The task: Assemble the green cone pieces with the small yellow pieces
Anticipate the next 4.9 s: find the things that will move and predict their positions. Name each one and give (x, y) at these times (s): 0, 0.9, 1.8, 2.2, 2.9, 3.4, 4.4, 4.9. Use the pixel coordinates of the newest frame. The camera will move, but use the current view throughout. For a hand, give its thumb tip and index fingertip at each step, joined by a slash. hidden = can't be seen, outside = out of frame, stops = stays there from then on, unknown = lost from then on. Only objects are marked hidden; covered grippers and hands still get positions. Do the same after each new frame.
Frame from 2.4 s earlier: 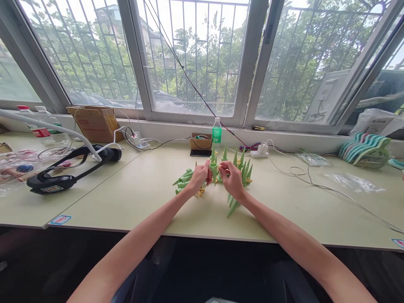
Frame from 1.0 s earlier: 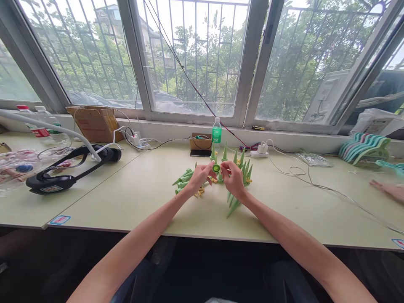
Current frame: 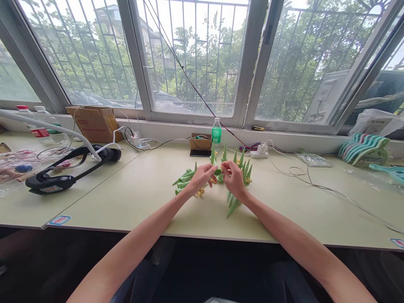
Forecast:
green plastic cone spike: (218, 172) (216, 167) (217, 164) (217, 164) (217, 163) (218, 166) stops
left hand: (221, 166)/(215, 173) (225, 175)/(216, 173) (223, 170)/(220, 172) (222, 172)/(221, 171) (222, 170)/(221, 169) (221, 170)/(222, 167) (222, 169)/(217, 164) (221, 168)/(219, 163)

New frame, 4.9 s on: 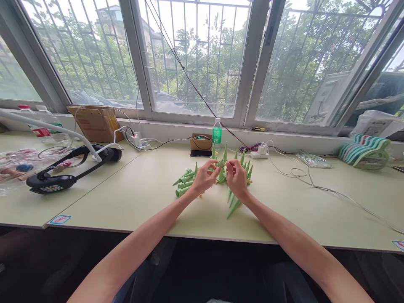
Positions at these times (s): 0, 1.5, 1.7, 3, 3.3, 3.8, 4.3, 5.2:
left hand: (222, 168)/(219, 164) (219, 165)/(216, 175) (220, 165)/(217, 173) (221, 170)/(218, 169) (222, 170)/(221, 167) (217, 164)/(220, 166) (210, 157)/(211, 178) (216, 161)/(220, 179)

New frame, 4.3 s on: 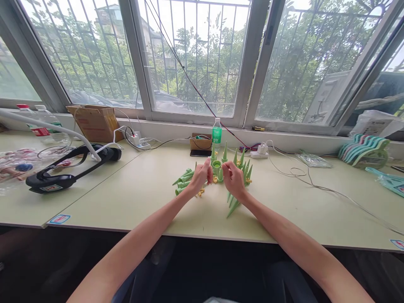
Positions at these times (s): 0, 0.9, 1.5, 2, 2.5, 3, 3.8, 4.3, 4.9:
left hand: (210, 157)/(211, 177) (215, 161)/(220, 179) (219, 163)/(218, 176) (220, 165)/(217, 172) (222, 167)/(221, 170) (222, 171)/(224, 165) (221, 170)/(221, 167) stops

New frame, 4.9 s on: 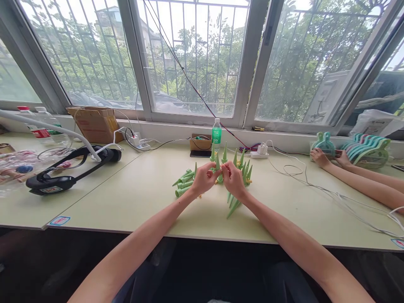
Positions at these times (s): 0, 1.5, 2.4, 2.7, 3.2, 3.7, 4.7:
left hand: (221, 171)/(220, 170) (214, 161)/(211, 180) (218, 163)/(217, 182) (219, 165)/(219, 180) (222, 170)/(221, 179) (224, 174)/(220, 178) (222, 172)/(219, 172)

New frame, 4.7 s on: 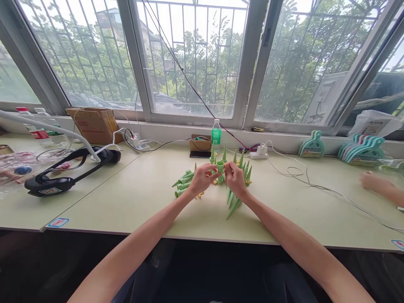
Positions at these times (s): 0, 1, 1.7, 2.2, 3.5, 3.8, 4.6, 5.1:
green plastic cone spike: (220, 166) (220, 165) (218, 168) (218, 169) (219, 165) (220, 166) (220, 168) (221, 174)
left hand: (222, 173)/(219, 173) (222, 171)/(218, 168) (214, 162)/(220, 183) (216, 163)/(221, 181) (223, 175)/(218, 175) (223, 175)/(220, 174) (221, 171)/(220, 164) (221, 167)/(218, 178)

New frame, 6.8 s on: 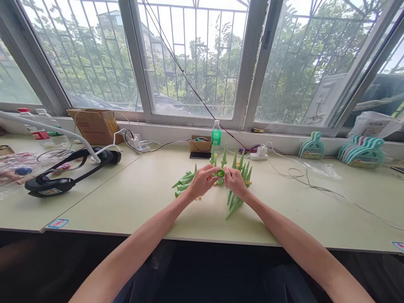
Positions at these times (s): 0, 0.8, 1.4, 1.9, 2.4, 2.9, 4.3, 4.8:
left hand: (220, 177)/(223, 171) (220, 168)/(215, 167) (220, 168)/(216, 175) (222, 172)/(218, 173) (221, 174)/(220, 174) (220, 175)/(222, 172) stops

